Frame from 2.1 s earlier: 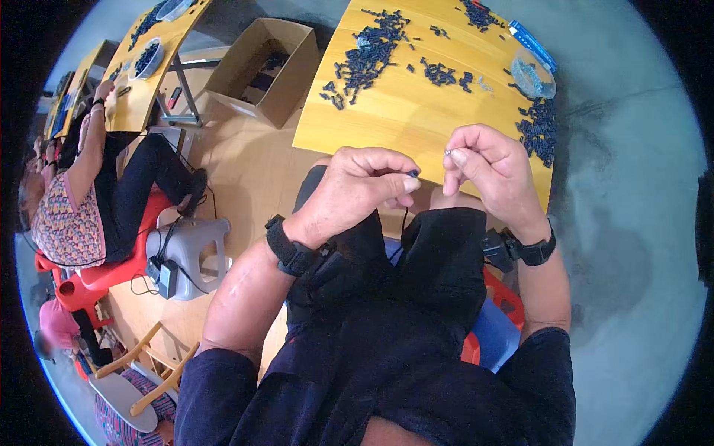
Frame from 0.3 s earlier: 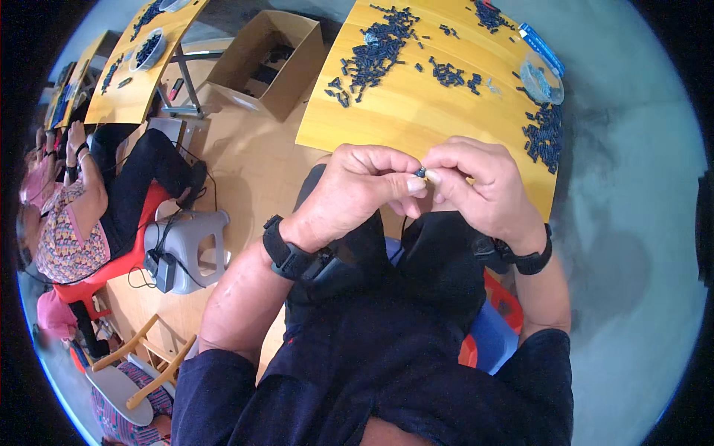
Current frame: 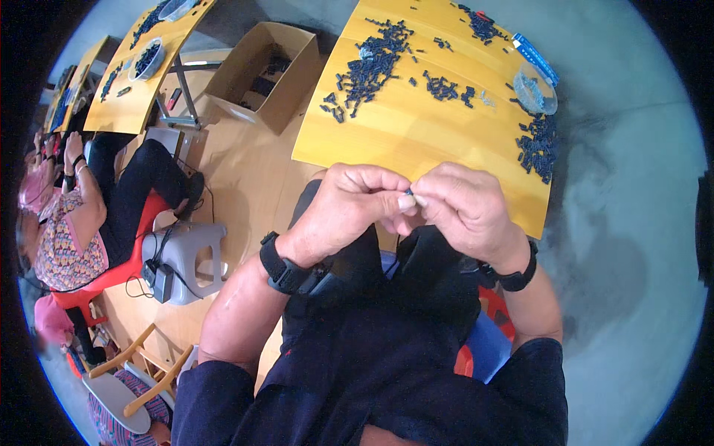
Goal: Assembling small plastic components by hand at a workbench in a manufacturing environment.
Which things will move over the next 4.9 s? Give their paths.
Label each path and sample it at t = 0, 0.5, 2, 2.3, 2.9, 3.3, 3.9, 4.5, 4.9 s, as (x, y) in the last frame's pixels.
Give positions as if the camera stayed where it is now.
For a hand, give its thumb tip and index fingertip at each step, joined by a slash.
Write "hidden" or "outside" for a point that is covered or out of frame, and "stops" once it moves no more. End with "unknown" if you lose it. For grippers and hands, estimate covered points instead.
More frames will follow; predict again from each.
black plastic housing: (408, 192) hidden (398, 178) (405, 179) (411, 187) (412, 188) (412, 190) (410, 186) (409, 184)
small black plastic plug: hidden hidden hidden hidden (429, 176) (420, 188) (417, 186) hidden hidden
left hand: (409, 199)/(415, 198) (410, 211)/(418, 210) (395, 183)/(401, 184) (400, 187)/(407, 183) (409, 195)/(415, 190) (409, 197)/(418, 190) (410, 197)/(418, 191) (408, 194)/(413, 195) (409, 188)/(415, 188)
right hand: (424, 197)/(417, 190) (426, 213)/(414, 208) (462, 109)/(464, 109) (460, 130)/(455, 131) (440, 169)/(431, 170) (429, 177)/(420, 182) (425, 178)/(418, 181) (411, 178)/(410, 190) (420, 168)/(412, 181)

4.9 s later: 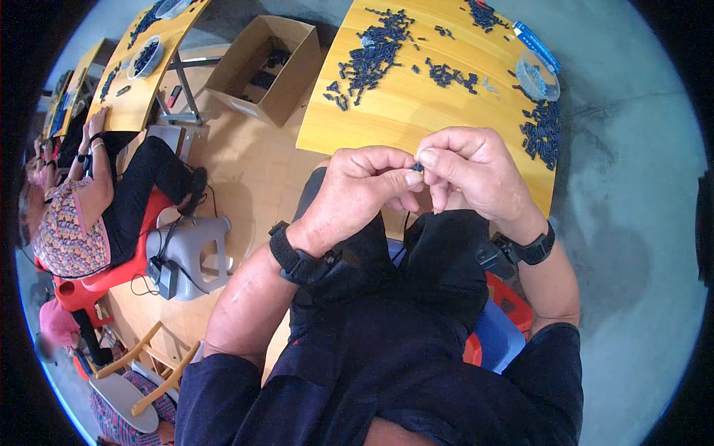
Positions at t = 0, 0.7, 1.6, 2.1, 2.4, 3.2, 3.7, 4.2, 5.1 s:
black plastic housing: (417, 168) (416, 170) (427, 179) (420, 183) hidden hidden hidden hidden hidden
black plastic housing: hidden hidden hidden hidden hidden hidden hidden (473, 97) (441, 137)
left hand: (417, 172)/(423, 172) (415, 176)/(421, 176) (421, 189)/(434, 180) (421, 190)/(435, 181) (415, 196)/(430, 187) (395, 181)/(395, 158) (382, 180)/(380, 171) (378, 178)/(377, 172) (390, 165)/(395, 151)
right hand: (428, 152)/(421, 166) (421, 156)/(418, 166) (437, 147)/(433, 211) (421, 157)/(427, 210) (406, 165)/(415, 210) (438, 151)/(446, 168) (497, 126)/(503, 122) (474, 99)/(475, 94) (457, 138)/(443, 131)

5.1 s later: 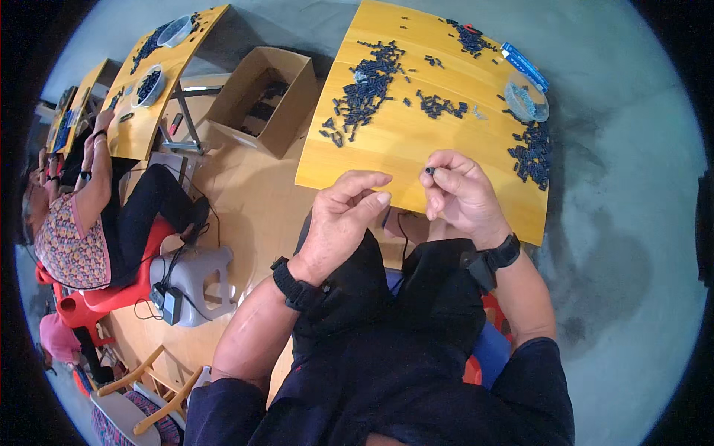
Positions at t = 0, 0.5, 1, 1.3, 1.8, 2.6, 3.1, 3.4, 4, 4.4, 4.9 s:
black plastic housing: (430, 171) (388, 200) (382, 198) (373, 198) (377, 186) (404, 201) (406, 209) (404, 206) (400, 203) (399, 206) (397, 214)
left hand: (383, 199)/(387, 185) (385, 207)/(397, 188) (377, 201)/(384, 203) (370, 200)/(376, 203) (373, 189)/(385, 188) (397, 204)/(409, 207) (399, 208)/(409, 215) (397, 211)/(408, 212) (396, 209)/(404, 209) (396, 212)/(405, 212) (397, 218)/(404, 219)
right hand: (445, 170)/(431, 164) (404, 194)/(388, 200) (480, 130)/(480, 130) (488, 126)/(489, 126) (492, 130)/(489, 132) (420, 193)/(416, 196) (417, 207)/(414, 203) (416, 206)/(412, 204) (412, 203)/(409, 203) (410, 209)/(406, 206) (411, 211)/(406, 207)

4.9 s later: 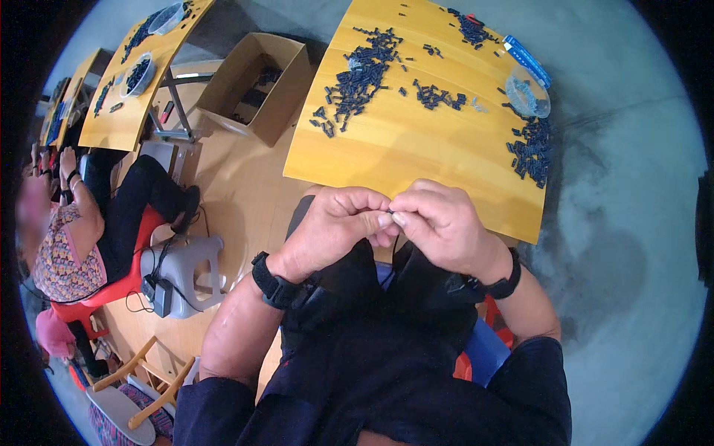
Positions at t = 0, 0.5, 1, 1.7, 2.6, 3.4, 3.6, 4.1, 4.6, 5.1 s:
black plastic housing: (389, 212) (384, 204) (378, 204) (374, 203) (375, 202) (373, 201) (375, 199) (376, 199) (386, 192) (398, 198)
small black plastic plug: hidden hidden hidden hidden hidden hidden hidden hidden (411, 158) (406, 193)
left hand: (389, 217)/(397, 217) (382, 207)/(390, 209) (375, 209)/(380, 210) (372, 209)/(378, 208) (373, 208)/(377, 207) (371, 208)/(376, 207) (373, 206)/(377, 206) (372, 204)/(378, 204) (382, 198)/(390, 194) (391, 206)/(401, 201)
right hand: (404, 211)/(400, 205) (462, 131)/(460, 133) (490, 118)/(489, 118) (486, 105)/(486, 106) (407, 92)/(408, 93) (406, 94)/(408, 98) (406, 98)/(409, 101) (407, 106)/(407, 105) (419, 155)/(414, 152) (415, 198)/(407, 188)

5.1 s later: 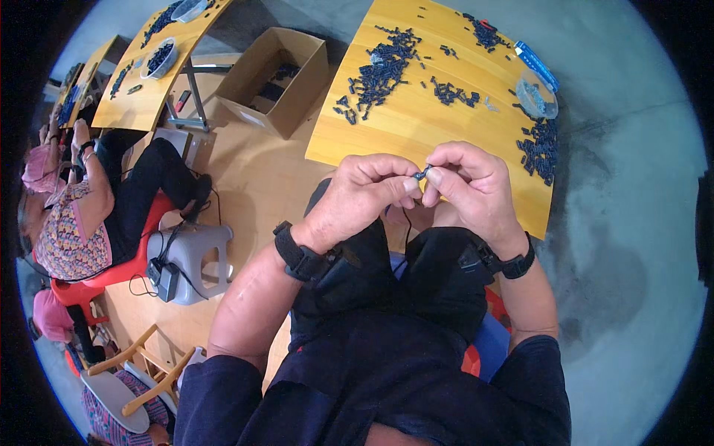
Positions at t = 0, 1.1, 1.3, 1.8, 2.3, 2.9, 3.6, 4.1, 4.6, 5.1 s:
black plastic housing: (418, 176) (412, 174) (412, 175) (414, 177) (418, 180) (420, 171) (428, 191) (423, 194) (416, 187) (411, 180)
left hand: (413, 182)/(421, 180) (410, 178)/(419, 180) (408, 179)/(416, 181) (411, 180)/(417, 183) (414, 183)/(423, 185) (415, 184)/(424, 176) (423, 198)/(437, 188) (421, 203)/(432, 195) (415, 207)/(428, 196) (407, 189)/(413, 190)
right hand: (435, 174)/(428, 165) (424, 169)/(421, 171) (419, 169)/(417, 173) (423, 163)/(419, 174) (423, 168)/(424, 179) (433, 150)/(429, 184) (433, 170)/(431, 216) (426, 171)/(428, 218) (408, 180)/(420, 218) (430, 154)/(409, 204)

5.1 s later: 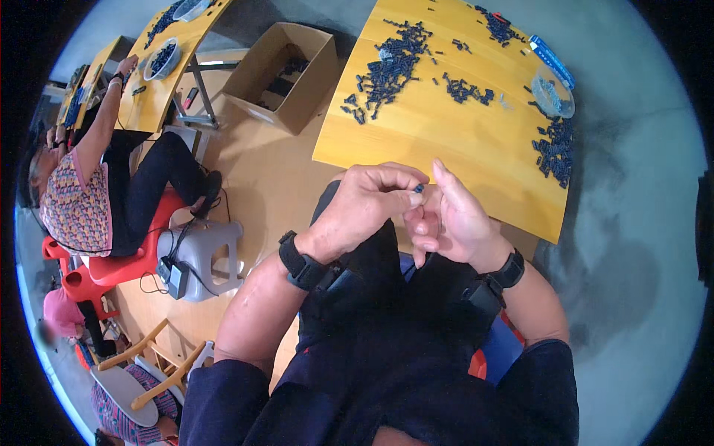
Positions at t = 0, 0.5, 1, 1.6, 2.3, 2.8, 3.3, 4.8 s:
left hand: (415, 197)/(422, 198) (410, 203)/(415, 189) (397, 196)/(396, 187) (389, 195)/(391, 188) (381, 192)/(382, 186) (375, 192)/(376, 186) stops
right hand: (441, 160)/(418, 213) (443, 174)/(443, 199) (508, 147)/(517, 151) (460, 112)/(464, 116) (530, 115)/(528, 110) (530, 118)/(529, 118) (519, 113)/(516, 110) (484, 112)/(480, 109)

